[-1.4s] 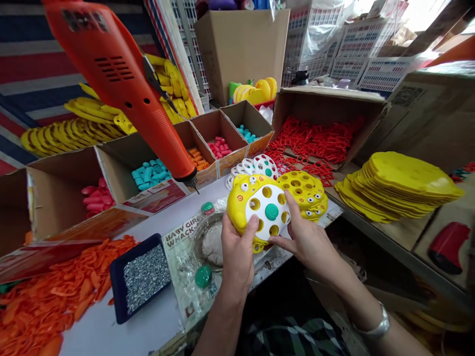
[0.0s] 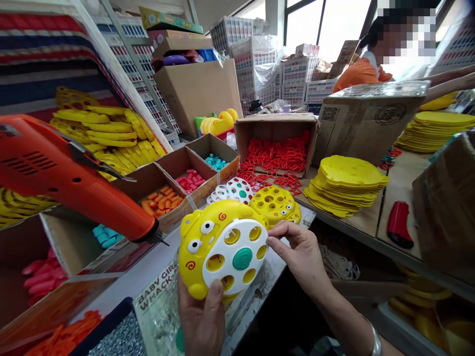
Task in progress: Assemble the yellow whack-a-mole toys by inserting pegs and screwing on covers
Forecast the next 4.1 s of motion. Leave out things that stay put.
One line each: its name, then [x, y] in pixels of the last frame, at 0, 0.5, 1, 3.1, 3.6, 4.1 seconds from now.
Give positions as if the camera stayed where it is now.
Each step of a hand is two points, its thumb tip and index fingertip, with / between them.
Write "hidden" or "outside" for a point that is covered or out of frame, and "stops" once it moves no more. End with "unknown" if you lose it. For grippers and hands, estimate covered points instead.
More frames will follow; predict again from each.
yellow toy face shell with holes: [223, 249] [222, 260] [230, 261] hidden hidden [231, 244]
white perforated disc with green button: [239, 258] [241, 266] [243, 269] hidden hidden [235, 247]
left hand: [218, 270]/[185, 246] [220, 283]/[187, 260] [217, 286]/[194, 258] unknown
right hand: [266, 238]/[268, 239] [264, 245]/[265, 232] [266, 238]/[266, 220] unknown

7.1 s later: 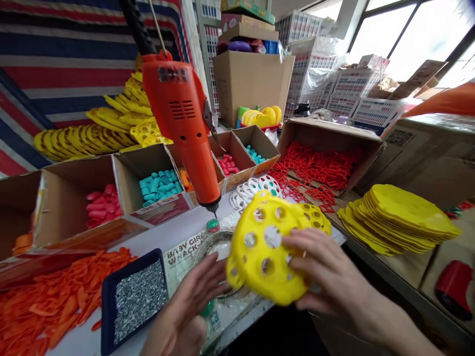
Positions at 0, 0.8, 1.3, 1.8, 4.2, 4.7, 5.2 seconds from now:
yellow toy face shell with holes: [272, 245] [259, 283] hidden hidden [269, 269] hidden hidden
white perforated disc with green button: hidden hidden [271, 191] [282, 187] hidden hidden [300, 234]
left hand: [197, 296]/[211, 259] [236, 279]/[230, 256] unknown
right hand: [296, 309]/[290, 268] [292, 247]/[282, 221] [272, 182]/[274, 181] [274, 173]/[276, 175] unknown

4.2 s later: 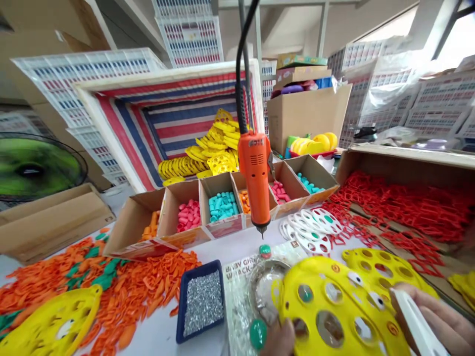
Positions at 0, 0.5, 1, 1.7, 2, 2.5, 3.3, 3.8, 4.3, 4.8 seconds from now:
yellow toy face shell with holes: [338, 314] hidden hidden [312, 293] [314, 296] [314, 298] [326, 272] [312, 270] [318, 279] [310, 284]
white perforated disc with green button: hidden hidden [380, 286] [336, 314] [338, 317] [334, 319] [336, 275] [315, 273] [323, 288] [320, 299]

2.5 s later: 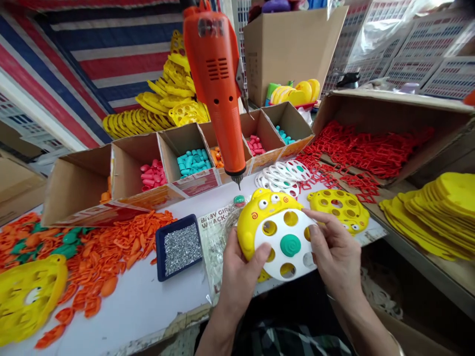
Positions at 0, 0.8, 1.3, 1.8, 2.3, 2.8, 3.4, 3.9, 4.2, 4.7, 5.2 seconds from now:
yellow toy face shell with holes: [275, 232] [287, 210] [274, 211] [279, 217] [272, 222] [273, 226] [277, 238] [242, 251] [233, 252] [216, 247] [219, 249]
white perforated disc with green button: [289, 244] [295, 212] [277, 213] [283, 223] [279, 232] [289, 240] [287, 253] [243, 257] [232, 256] [216, 248] [220, 258]
left hand: [269, 242]/[254, 222] [279, 215]/[265, 201] [259, 211]/[253, 199] [261, 221]/[247, 202] [258, 229]/[240, 206] [263, 245]/[240, 221] [263, 244]/[242, 214] [221, 252]/[223, 237] [209, 250]/[214, 238] [191, 248]/[194, 234] [190, 256]/[187, 236]
right hand: [309, 226]/[301, 213] [298, 245]/[294, 216] [315, 229]/[304, 203] [318, 220]/[313, 203] [328, 218]/[331, 195] [312, 210]/[310, 208] [306, 220]/[300, 195] [280, 230]/[268, 204] [258, 233]/[252, 209] [257, 237]/[249, 210] [251, 249]/[253, 218]

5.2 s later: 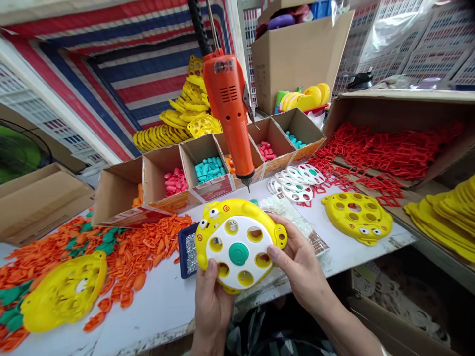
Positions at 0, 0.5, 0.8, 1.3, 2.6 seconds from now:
yellow toy face shell with holes: [237, 245] [233, 245] [236, 256] [239, 255] [232, 257]
white perforated disc with green button: [239, 253] [245, 258] [254, 263] [251, 266] [246, 270]
left hand: [212, 251]/[208, 234] [214, 265]/[197, 240] [224, 277]/[199, 257] [215, 272]/[200, 246] [216, 278]/[200, 244]
right hand: [267, 245]/[268, 217] [278, 230]/[275, 231] [277, 228]/[276, 234] [274, 236]/[264, 216] [268, 235]/[264, 214]

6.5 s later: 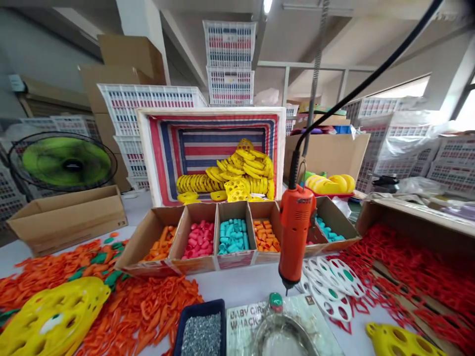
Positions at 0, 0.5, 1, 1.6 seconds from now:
yellow toy face shell with holes: [401, 343] [401, 343] [401, 343] outside

